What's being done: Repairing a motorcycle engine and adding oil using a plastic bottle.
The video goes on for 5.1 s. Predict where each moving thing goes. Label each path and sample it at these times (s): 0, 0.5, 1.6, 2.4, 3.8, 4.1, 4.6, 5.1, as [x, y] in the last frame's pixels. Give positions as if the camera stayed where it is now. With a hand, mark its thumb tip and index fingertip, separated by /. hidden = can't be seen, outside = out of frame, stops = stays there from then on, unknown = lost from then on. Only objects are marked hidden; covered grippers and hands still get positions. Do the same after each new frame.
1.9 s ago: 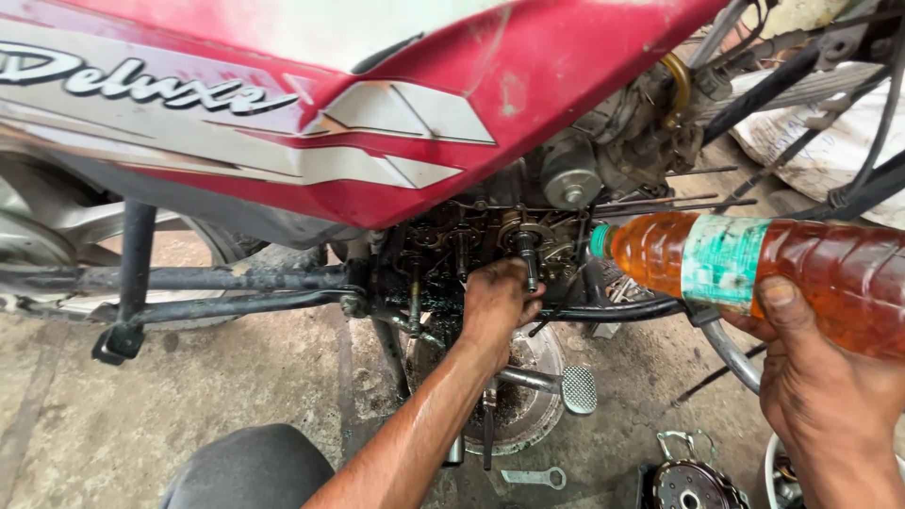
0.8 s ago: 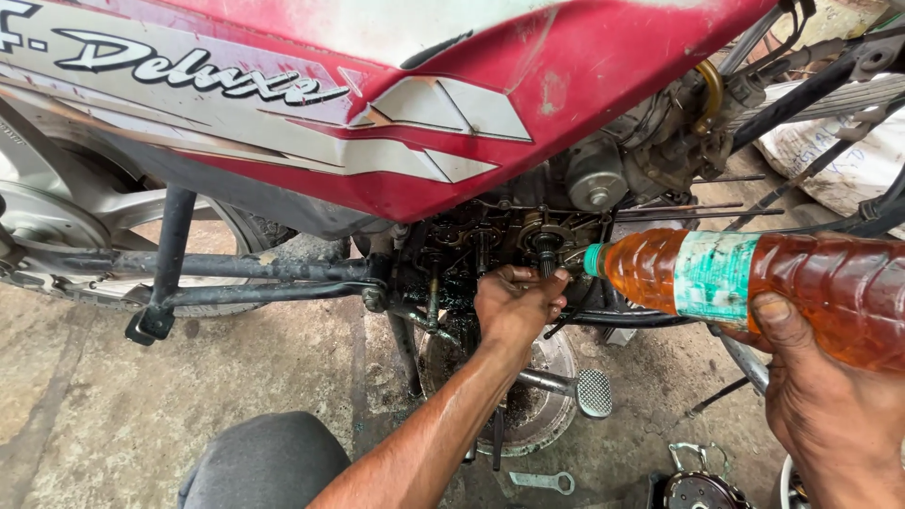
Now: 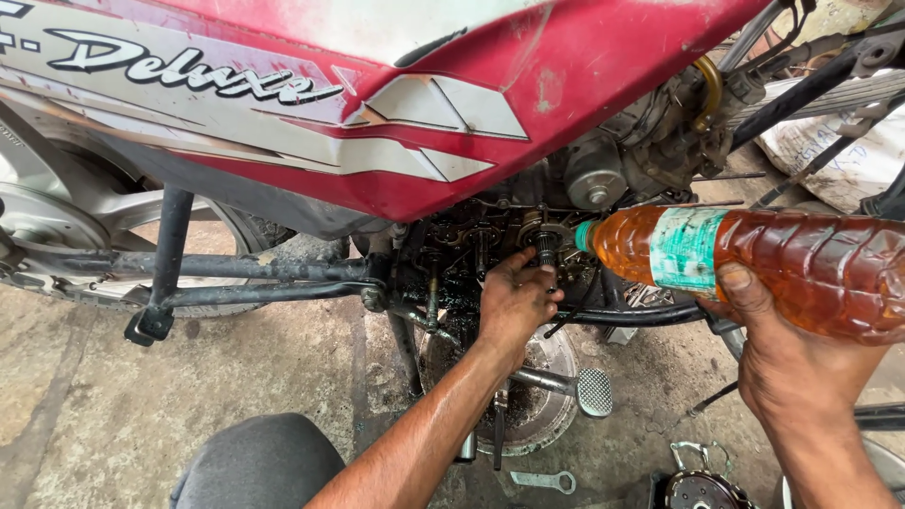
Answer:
plastic bottle of amber oil with green cap: [749, 262] [751, 257] [699, 264] [673, 235] [648, 238] [641, 232] [581, 236] [533, 254]
left hand: [546, 270]/[531, 253] [549, 257]/[548, 257] [498, 319]/[495, 281] [491, 254]/[492, 259] [461, 271]/[469, 252] [451, 287]/[447, 245] [437, 297]/[433, 243] [437, 299]/[444, 259]
right hand: [729, 268]/[792, 227] [732, 267]/[794, 227] [667, 277]/[716, 232] [653, 260]/[704, 209] [643, 250]/[685, 204] [634, 247]/[669, 215] [552, 251]/[579, 210] [513, 270]/[532, 220]

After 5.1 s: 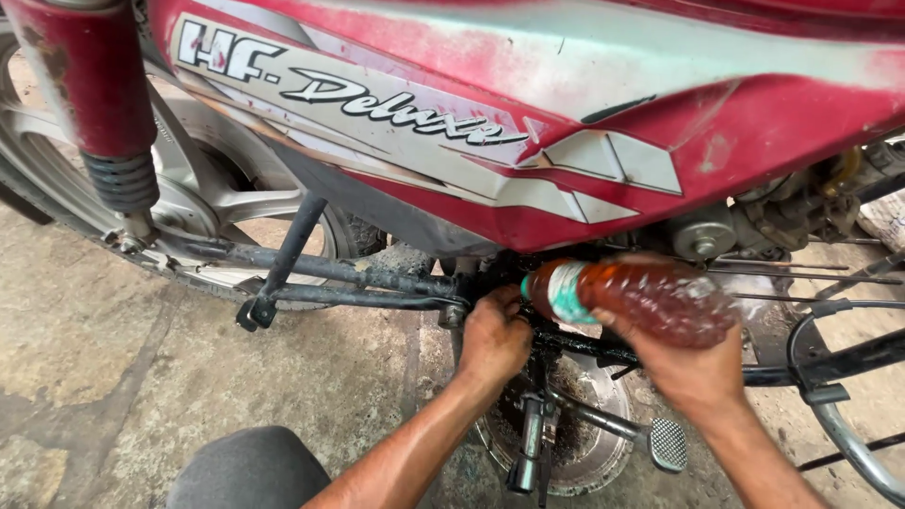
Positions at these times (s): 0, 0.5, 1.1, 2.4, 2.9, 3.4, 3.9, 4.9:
plastic bottle of amber oil with green cap: [632, 297] [743, 357] [722, 439] [732, 449] [776, 471] [757, 464] [713, 447] [686, 405]
left hand: [516, 329]/[523, 289] [552, 302]/[555, 287] [529, 374]/[537, 353] [522, 388]/[536, 376] [536, 392]/[549, 388] [525, 373]/[547, 355] [519, 342]/[527, 320] [520, 314]/[513, 300]
right hand: [610, 311]/[633, 263] [694, 347]/[762, 321] [706, 441]/[765, 456] [713, 446]/[770, 459] [751, 466]/[812, 486] [735, 460]/[800, 478] [687, 439]/[750, 445] [660, 397]/[727, 396]

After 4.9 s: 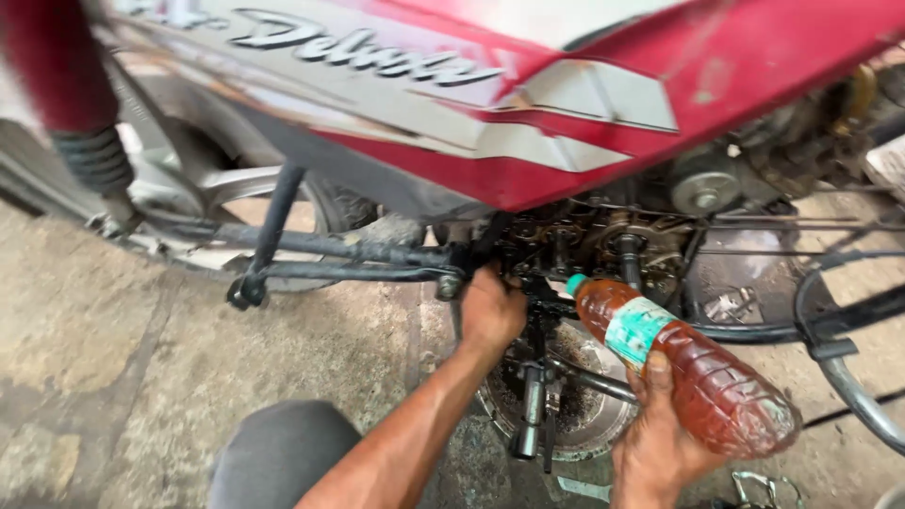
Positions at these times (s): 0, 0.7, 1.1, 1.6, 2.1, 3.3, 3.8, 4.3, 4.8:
plastic bottle of amber oil with green cap: [682, 366] [676, 356] [687, 288] [650, 240] [678, 252] [725, 244] [726, 246] [698, 247] [653, 252]
left hand: [512, 283]/[505, 269] [519, 296]/[504, 262] [523, 305]/[505, 272] [552, 338]/[528, 282] [532, 307]/[516, 258] [545, 269]/[558, 264] [547, 263]/[553, 258] [521, 292]/[507, 243] [504, 310]/[483, 249]
right hand: [654, 359]/[724, 356] [654, 365]/[711, 355] [648, 294]/[717, 264] [616, 246]/[685, 197] [636, 249]/[731, 203] [712, 241]/[756, 204] [717, 248]/[769, 212] [672, 248]/[752, 206] [621, 262]/[687, 216]

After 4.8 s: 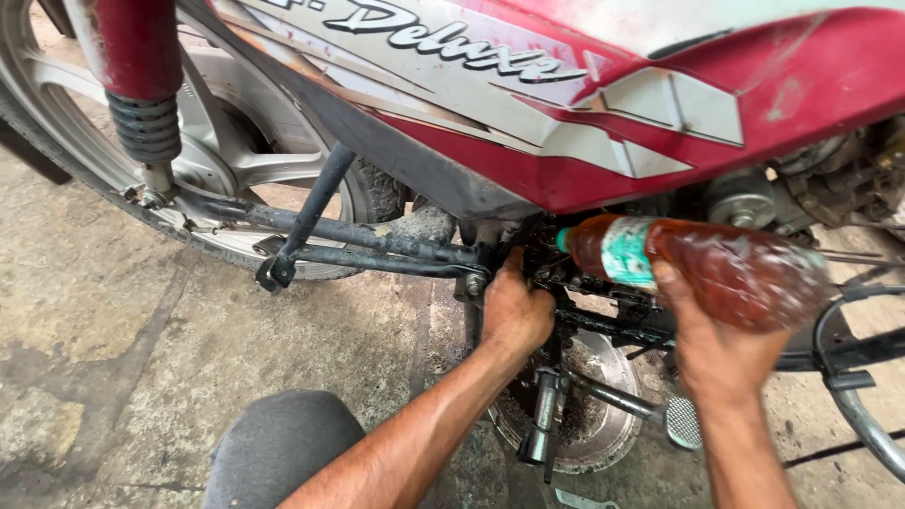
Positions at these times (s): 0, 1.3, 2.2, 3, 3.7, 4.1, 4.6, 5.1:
plastic bottle of amber oil with green cap: [693, 266] [681, 259] [854, 310] [801, 311] [676, 257] [867, 264] outside [827, 342]
left hand: [530, 310]/[513, 249] [520, 303]/[514, 249] [565, 298]/[552, 249] [552, 319]/[555, 280] [522, 327]/[541, 294] [550, 277]/[582, 257] [552, 306]/[576, 296] [599, 294]/[606, 275]
right hand: [661, 272]/[730, 234] [665, 261]/[718, 228] [822, 302]/outside [765, 299]/[836, 286] [648, 263]/[673, 229] [817, 286]/[827, 237] outside [872, 367]/[868, 346]

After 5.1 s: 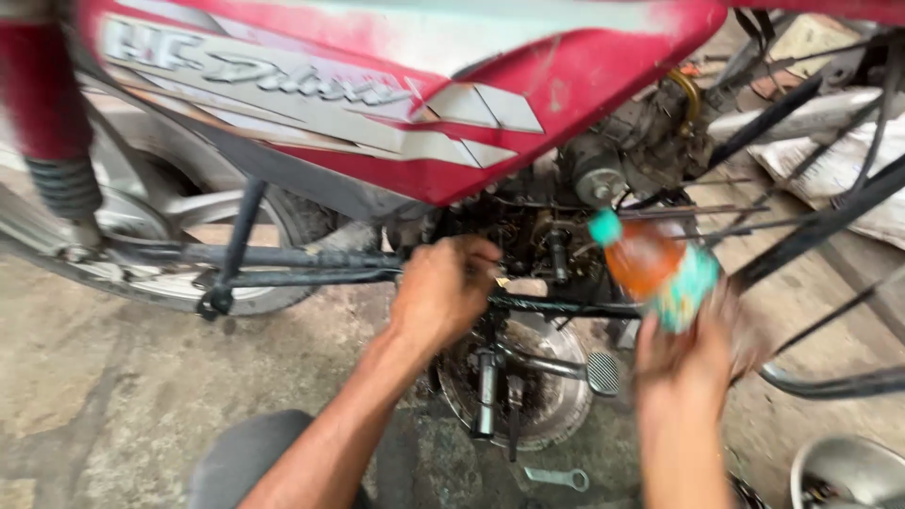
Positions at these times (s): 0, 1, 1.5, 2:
plastic bottle of amber oil with green cap: [679, 283] [321, 325] [363, 381] [397, 353]
left hand: [488, 273]/[495, 256] [301, 320]/[335, 284] [354, 361]/[365, 343] [407, 341]/[401, 327]
right hand: [709, 297]/[709, 281] [362, 442]/[331, 450] [360, 491]/[358, 487] [351, 495]/[351, 488]

